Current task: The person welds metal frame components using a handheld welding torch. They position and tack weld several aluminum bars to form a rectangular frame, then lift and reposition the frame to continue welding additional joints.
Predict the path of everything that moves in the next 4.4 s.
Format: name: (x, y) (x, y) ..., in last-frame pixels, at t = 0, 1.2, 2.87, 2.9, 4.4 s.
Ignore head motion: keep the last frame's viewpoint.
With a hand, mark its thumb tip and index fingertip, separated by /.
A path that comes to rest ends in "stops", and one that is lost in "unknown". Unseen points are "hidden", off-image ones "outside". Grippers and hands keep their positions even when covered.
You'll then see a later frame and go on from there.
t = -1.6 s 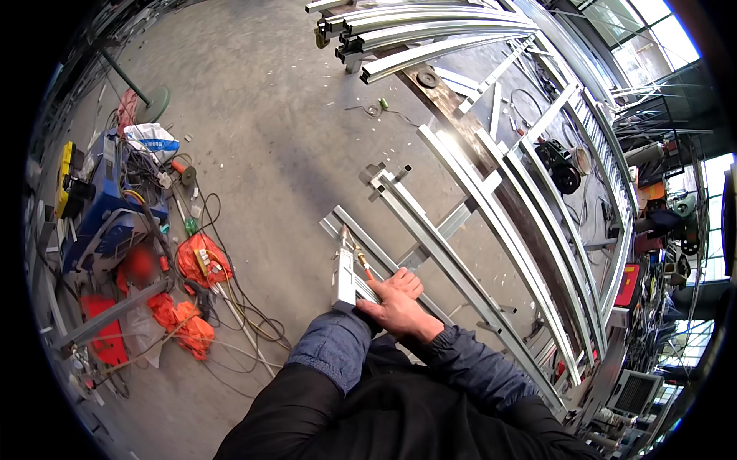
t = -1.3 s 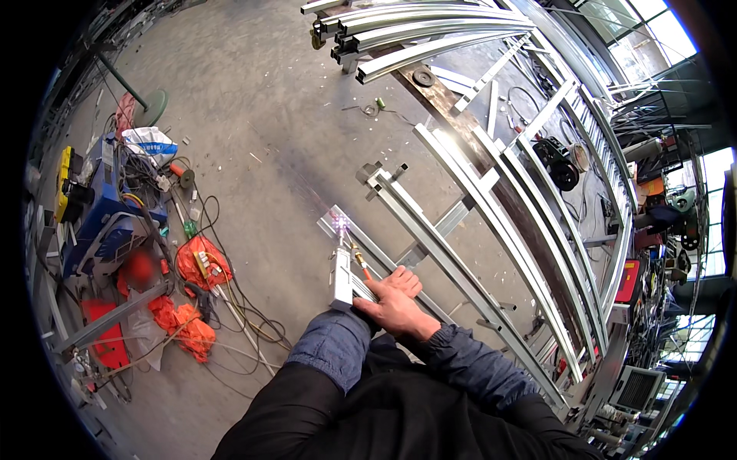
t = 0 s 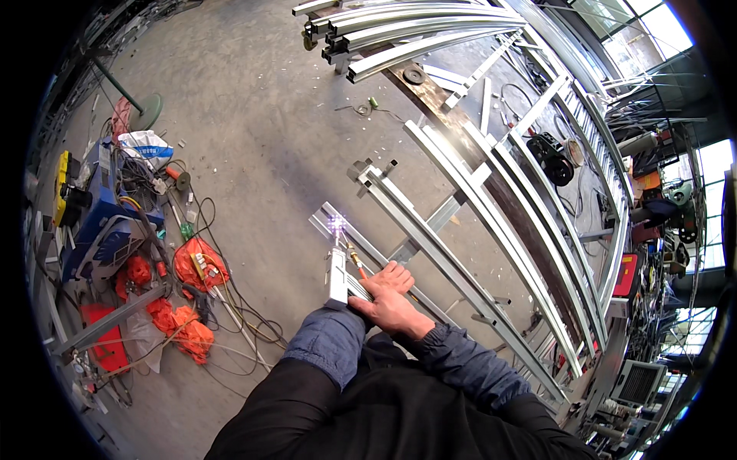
silver handheld welding torch with yellow grip: (337, 277) (338, 278) (390, 225) (390, 225) (392, 232)
left hand: (402, 287)/(404, 282) (402, 288)/(403, 282) (395, 310)/(412, 282) stops
right hand: (352, 301)/(356, 289) (352, 303)/(359, 292) (404, 228)/(399, 256) (404, 228)/(399, 256) (406, 236)/(398, 258)

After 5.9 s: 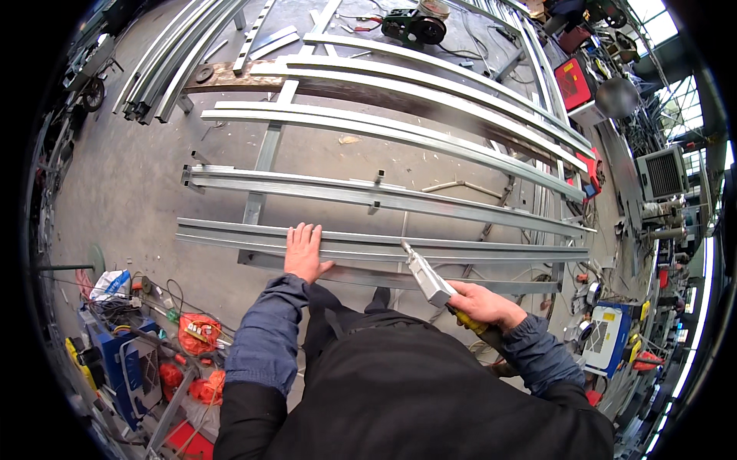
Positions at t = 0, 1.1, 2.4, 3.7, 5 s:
silver handheld welding torch with yellow grip: (432, 284) (405, 295) (394, 293) (401, 292) (438, 227)
left hand: (332, 262)/(319, 225) (344, 261)/(342, 227) stops
right hand: (446, 299)/(436, 286) (423, 310)/(418, 293) (412, 307)/(411, 294) (419, 305)/(417, 295) (457, 223)/(451, 238)

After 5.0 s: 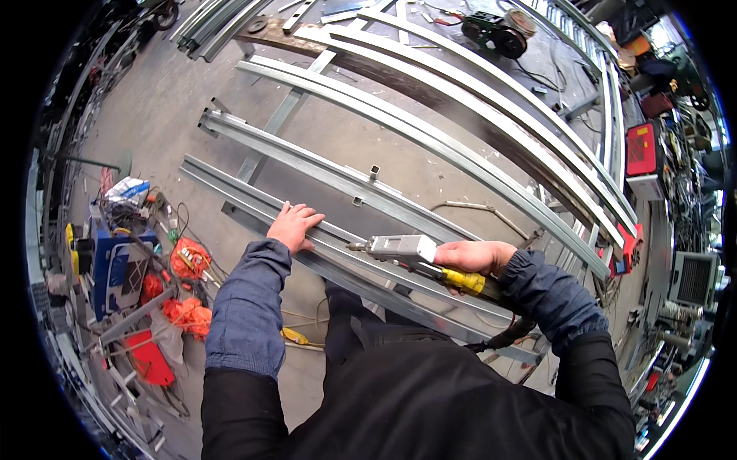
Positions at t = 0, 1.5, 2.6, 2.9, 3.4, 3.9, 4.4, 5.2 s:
silver handheld welding torch with yellow grip: (407, 250) (399, 233) (455, 263) (471, 333) (501, 374) (526, 367) (518, 358) (521, 358)
left hand: (310, 248)/(322, 214) (309, 251)/(323, 217) (309, 247)/(323, 213) (307, 247)/(321, 212) (427, 304)/(448, 269) (468, 311)/(476, 283) (472, 312)/(481, 286) (473, 311)/(482, 286)
right hand: (427, 255)/(419, 267) (415, 234)/(409, 256) (469, 278)/(460, 291) (479, 351)/(474, 329) (504, 393)/(506, 374) (532, 382)/(527, 367) (527, 372)/(523, 357) unknown

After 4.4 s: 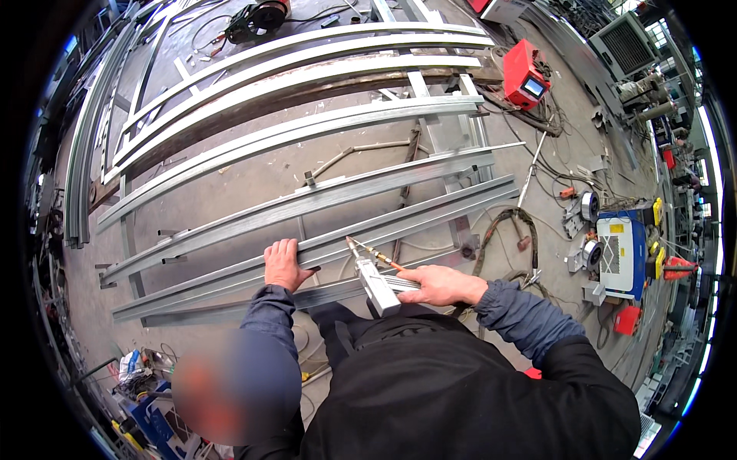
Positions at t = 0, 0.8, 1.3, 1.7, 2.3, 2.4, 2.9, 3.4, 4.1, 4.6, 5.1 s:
silver handheld welding torch with yellow grip: (378, 287) (382, 285) (384, 283) (386, 284) (382, 285) (381, 285) (382, 287) (423, 265) (397, 212) (398, 204) (404, 207)

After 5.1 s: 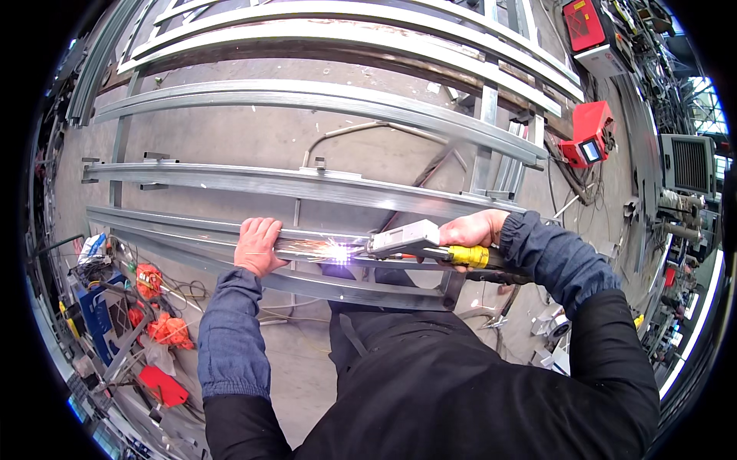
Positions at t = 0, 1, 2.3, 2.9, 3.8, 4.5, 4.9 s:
silver handheld welding torch with yellow grip: (409, 240) (462, 290) (524, 313) (523, 310) stops
left hand: (286, 257)/(280, 224) (285, 255)/(280, 222) (465, 268)/(468, 236) (466, 270)/(468, 239) (462, 268)/(466, 238) stops
right hand: (429, 244)/(423, 259) (478, 305)/(459, 292) (534, 329)/(530, 309) (534, 325)/(529, 304) stops

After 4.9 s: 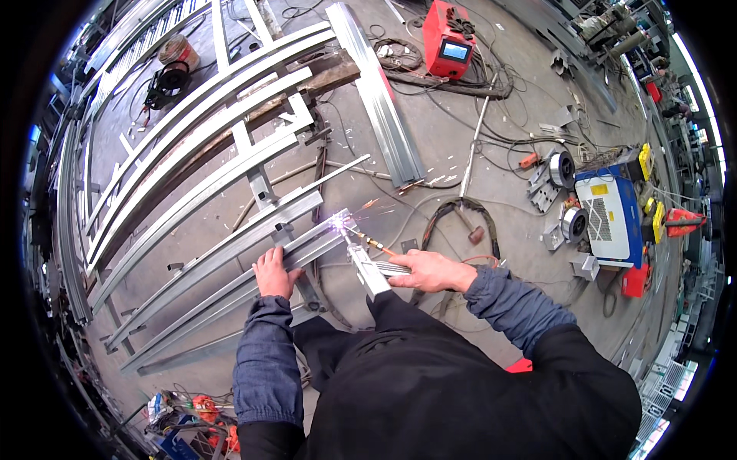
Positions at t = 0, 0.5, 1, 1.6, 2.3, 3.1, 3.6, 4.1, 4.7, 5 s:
silver handheld welding torch with yellow grip: (370, 273) (389, 274) (384, 233) (377, 185) (363, 179) (370, 179) (380, 181) (354, 244) (263, 311) (264, 300)
left hand: (300, 272)/(280, 247) (302, 271)/(281, 246) (308, 268)/(285, 244) (304, 276)/(282, 249) (305, 277)/(283, 249) (304, 278)/(283, 250) (303, 277)/(282, 248) (285, 326)/(271, 327) (362, 421)/(361, 421) unknown
right hand: (391, 283)/(390, 262) (410, 283)/(403, 262) (398, 239)/(391, 246) (397, 177)/(404, 194) (377, 166)/(388, 176) (387, 166)/(396, 175) (394, 168)/(401, 178) (375, 241)/(368, 252) (259, 315)/(273, 301) (266, 304)/(277, 293)

